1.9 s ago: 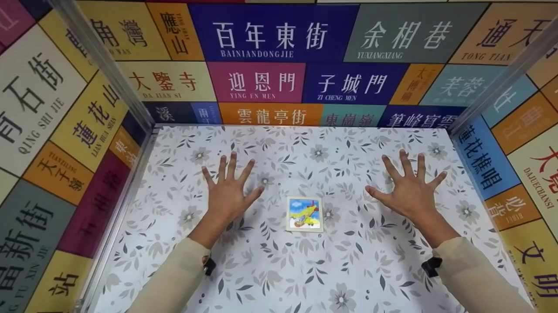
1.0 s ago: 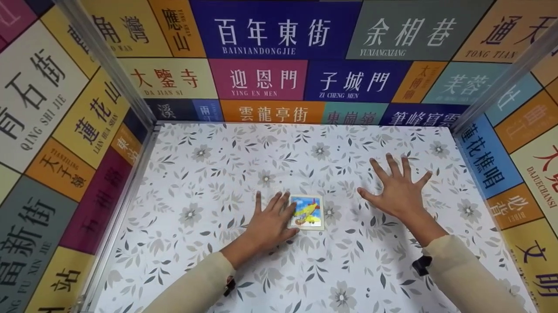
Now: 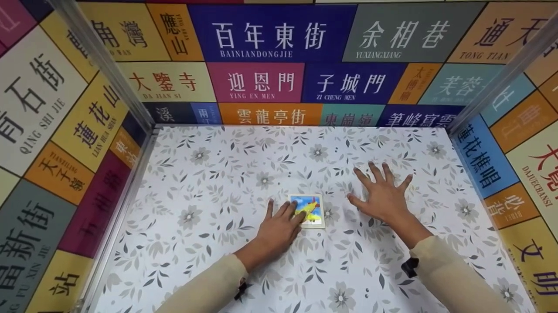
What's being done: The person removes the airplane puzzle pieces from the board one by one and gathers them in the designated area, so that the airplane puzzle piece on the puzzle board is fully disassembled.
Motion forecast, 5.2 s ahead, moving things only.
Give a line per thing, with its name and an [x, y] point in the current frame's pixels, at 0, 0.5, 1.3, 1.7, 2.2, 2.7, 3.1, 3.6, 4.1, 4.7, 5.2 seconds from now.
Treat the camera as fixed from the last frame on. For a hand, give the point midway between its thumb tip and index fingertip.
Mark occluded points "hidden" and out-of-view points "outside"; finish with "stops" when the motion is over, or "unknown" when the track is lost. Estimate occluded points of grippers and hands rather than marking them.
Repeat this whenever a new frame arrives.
right hand: [358, 178] [334, 187] [312, 192] [308, 191] [306, 192] stops

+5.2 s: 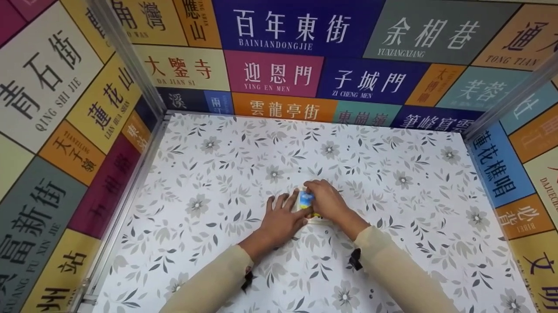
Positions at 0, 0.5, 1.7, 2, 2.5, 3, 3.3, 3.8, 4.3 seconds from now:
light blue puzzle piece with cloud: [305, 197] [306, 195] [305, 196] [305, 195] [315, 197] [339, 202] [350, 202] [354, 202] [354, 200]
right hand: [314, 190] [312, 191] [311, 189] [311, 188] [324, 190] [346, 193] [355, 193] stops

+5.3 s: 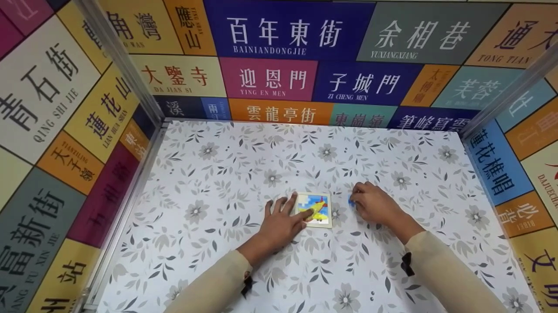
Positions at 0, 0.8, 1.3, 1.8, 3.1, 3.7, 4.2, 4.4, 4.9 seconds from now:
right hand: [358, 198] [335, 198] [323, 202] [323, 200] [319, 195] stops

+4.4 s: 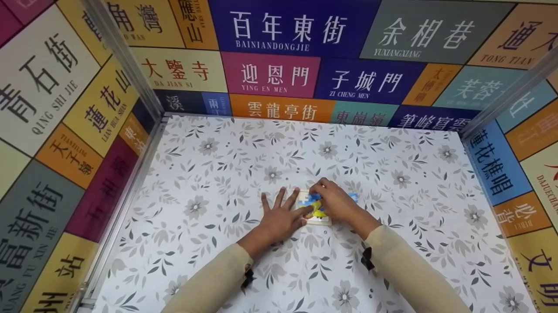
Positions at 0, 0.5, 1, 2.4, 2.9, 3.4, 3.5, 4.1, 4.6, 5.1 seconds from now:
blue sky puzzle piece: [314, 197] [315, 197] [317, 197] [321, 196] [337, 199] [355, 199] [359, 199] [369, 199] stops
right hand: [320, 193] [319, 192] [320, 195] [323, 193] [340, 196] [356, 197] [360, 197] [371, 199] stops

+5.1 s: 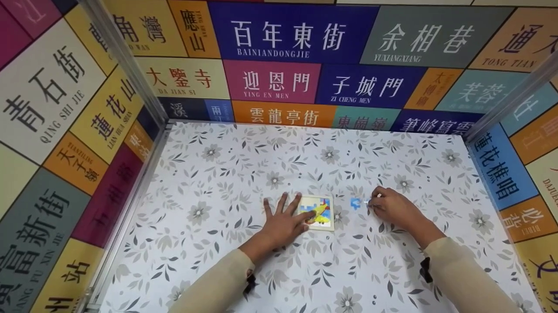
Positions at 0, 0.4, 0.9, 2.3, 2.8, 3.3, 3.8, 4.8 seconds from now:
right hand: [374, 203] [374, 204] [373, 202] [336, 202] [329, 201] stops

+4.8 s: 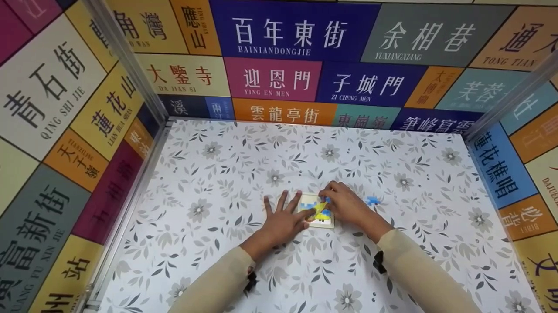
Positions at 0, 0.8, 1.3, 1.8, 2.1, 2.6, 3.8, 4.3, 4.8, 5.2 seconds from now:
blue and yellow airplane nose puzzle piece: [326, 201] [326, 200] [328, 200] [334, 200] [338, 199] [345, 201] [386, 201] [392, 203] stops
right hand: [328, 197] [328, 196] [329, 194] [335, 195] [340, 195] [347, 196] [387, 196] [394, 200] stops

